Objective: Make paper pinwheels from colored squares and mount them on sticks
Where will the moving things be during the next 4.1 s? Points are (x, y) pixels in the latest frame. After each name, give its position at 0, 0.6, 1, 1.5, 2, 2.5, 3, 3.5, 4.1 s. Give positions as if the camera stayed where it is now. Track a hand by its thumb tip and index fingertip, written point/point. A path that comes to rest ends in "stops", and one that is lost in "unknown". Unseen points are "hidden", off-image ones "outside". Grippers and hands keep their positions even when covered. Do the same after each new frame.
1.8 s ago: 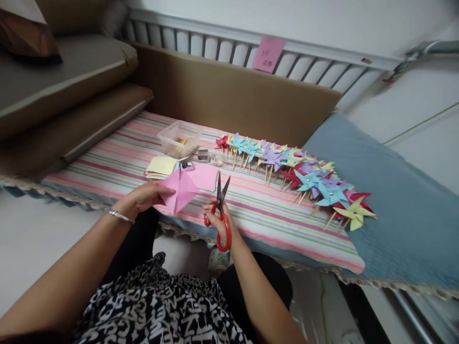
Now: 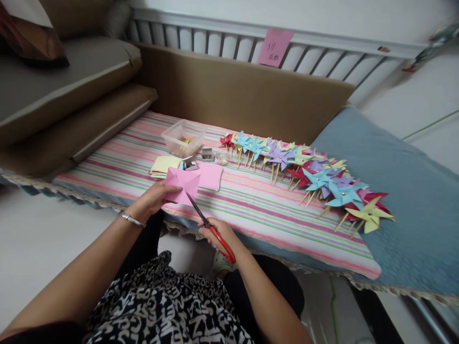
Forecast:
pink paper square for a pinwheel: (182, 186) (186, 183) (187, 184) (188, 183) (165, 183) (197, 212) (195, 195) (173, 186) (175, 186)
red-handled scissors: (209, 226) (211, 225) (213, 224) (213, 225) (219, 226) (220, 205) (220, 202) (207, 228) (205, 228)
left hand: (184, 190)/(184, 184) (188, 187)/(187, 183) (189, 187)/(189, 183) (190, 187)/(189, 183) (169, 187)/(170, 183) (197, 209)/(200, 208) (196, 196)/(196, 192) (174, 187)/(173, 185) (175, 187)/(174, 184)
right hand: (199, 230)/(198, 228) (200, 225)/(198, 225) (201, 226)/(200, 225) (202, 228)/(200, 226) (212, 233)/(206, 221) (209, 211)/(210, 198) (209, 205)/(212, 193) (196, 231)/(195, 227) (196, 232)/(195, 232)

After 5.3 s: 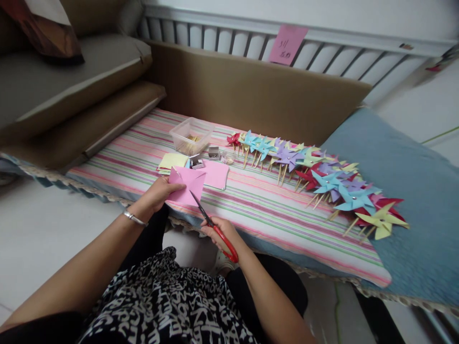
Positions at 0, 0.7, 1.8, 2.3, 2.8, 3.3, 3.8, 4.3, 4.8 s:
pink paper square for a pinwheel: (186, 185) (166, 181) (201, 199) (173, 186) (174, 186) (177, 187) (178, 187) (178, 187) (172, 183)
red-handled scissors: (213, 226) (214, 230) (226, 202) (211, 224) (206, 225) (208, 224) (208, 224) (208, 225) (235, 228)
left hand: (188, 187)/(187, 184) (169, 184)/(168, 181) (204, 201)/(205, 195) (175, 187)/(175, 184) (177, 188)/(178, 184) (180, 189)/(181, 184) (181, 189)/(182, 184) (182, 190)/(182, 185) (175, 185)/(176, 179)
right hand: (201, 229)/(201, 228) (208, 237)/(202, 224) (214, 202)/(218, 193) (201, 224)/(197, 219) (196, 229)/(195, 224) (197, 228)/(195, 224) (197, 228)/(196, 225) (198, 230)/(197, 227) (231, 230)/(224, 221)

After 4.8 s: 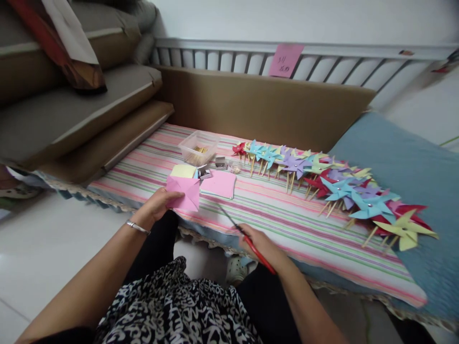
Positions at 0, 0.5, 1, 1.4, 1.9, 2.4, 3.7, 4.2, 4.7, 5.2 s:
pink paper square for a pinwheel: (183, 194) (186, 198) (198, 220) (209, 240) (231, 228) (215, 213) (174, 191) (188, 199) (193, 209) (198, 212)
red-handled scissors: (245, 237) (275, 211) stops
left hand: (186, 195)/(187, 189) (187, 200)/(191, 192) (195, 224)/(199, 217) (204, 242)/(209, 237) (225, 226)/(226, 218) (202, 200)/(215, 205) (170, 191)/(177, 182) (187, 202)/(190, 194) (192, 209)/(194, 203) (195, 213)/(196, 209)
right hand: (241, 240)/(233, 230) (269, 222)/(268, 213) (265, 250)/(264, 244) (249, 235)/(244, 230) (236, 223)/(239, 227) (225, 219)/(216, 218) (182, 207)/(175, 202) (190, 219)/(186, 219) (198, 216)/(197, 216) (203, 217)/(203, 219)

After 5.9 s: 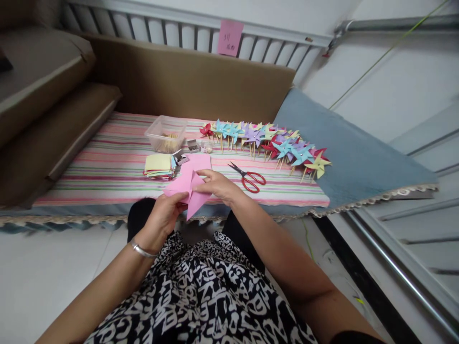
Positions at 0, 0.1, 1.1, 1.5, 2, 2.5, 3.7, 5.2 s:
pink paper square for a pinwheel: (191, 190) (191, 191) (179, 188) (180, 189) (185, 192) (184, 194) (198, 206) (183, 193)
left hand: (191, 192)/(189, 186) (192, 193)/(190, 187) (179, 190)/(176, 185) (183, 190)/(181, 188) (190, 195)/(189, 193) (189, 197)/(188, 196) (195, 208)/(195, 200) (184, 194)/(178, 194)
right hand: (193, 188)/(192, 174) (191, 190)/(189, 176) (204, 205)/(194, 197) (201, 199)/(197, 199) (192, 195)/(192, 196) (190, 195)/(190, 196) (197, 207)/(189, 186) (199, 206)/(192, 205)

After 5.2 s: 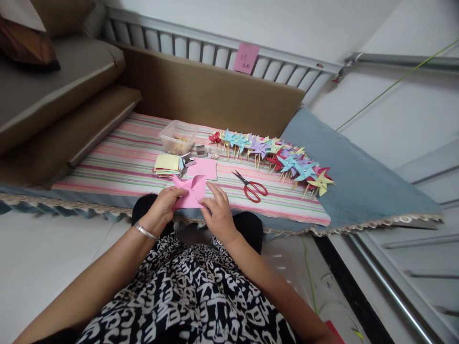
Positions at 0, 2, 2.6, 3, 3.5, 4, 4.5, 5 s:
pink paper square for a pinwheel: (190, 191) (202, 208) (199, 195) (196, 195) (183, 182) (184, 182) (189, 188) (190, 191)
left hand: (191, 191)/(186, 192) (202, 203)/(200, 197) (202, 194)/(201, 193) (198, 194)/(196, 194) (184, 181)/(181, 181) (186, 183)/(184, 184) (193, 188)/(192, 187) (195, 191)/(193, 191)
right hand: (203, 205)/(197, 204) (203, 205)/(198, 192) (199, 193)/(203, 178) (195, 192)/(198, 181) (199, 197)/(193, 186) (194, 188)/(193, 189) stops

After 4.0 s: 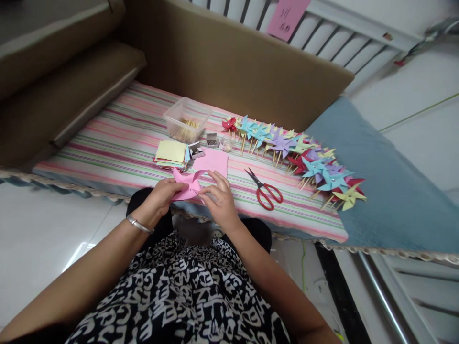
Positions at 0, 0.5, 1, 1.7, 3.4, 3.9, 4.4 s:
pink paper square for a pinwheel: (189, 185) (195, 193) (196, 199) (205, 197) (158, 130) (157, 132) (157, 135)
left hand: (192, 187)/(188, 186) (200, 196)/(199, 192) (202, 202)/(200, 200) (205, 200)/(202, 200) (159, 132)/(154, 134) unknown
right hand: (200, 193)/(199, 194) (199, 195)/(200, 196) (202, 197)/(202, 199) (217, 196)/(216, 191) (191, 149)/(193, 150) (190, 152)/(192, 150) (198, 148)/(198, 149)

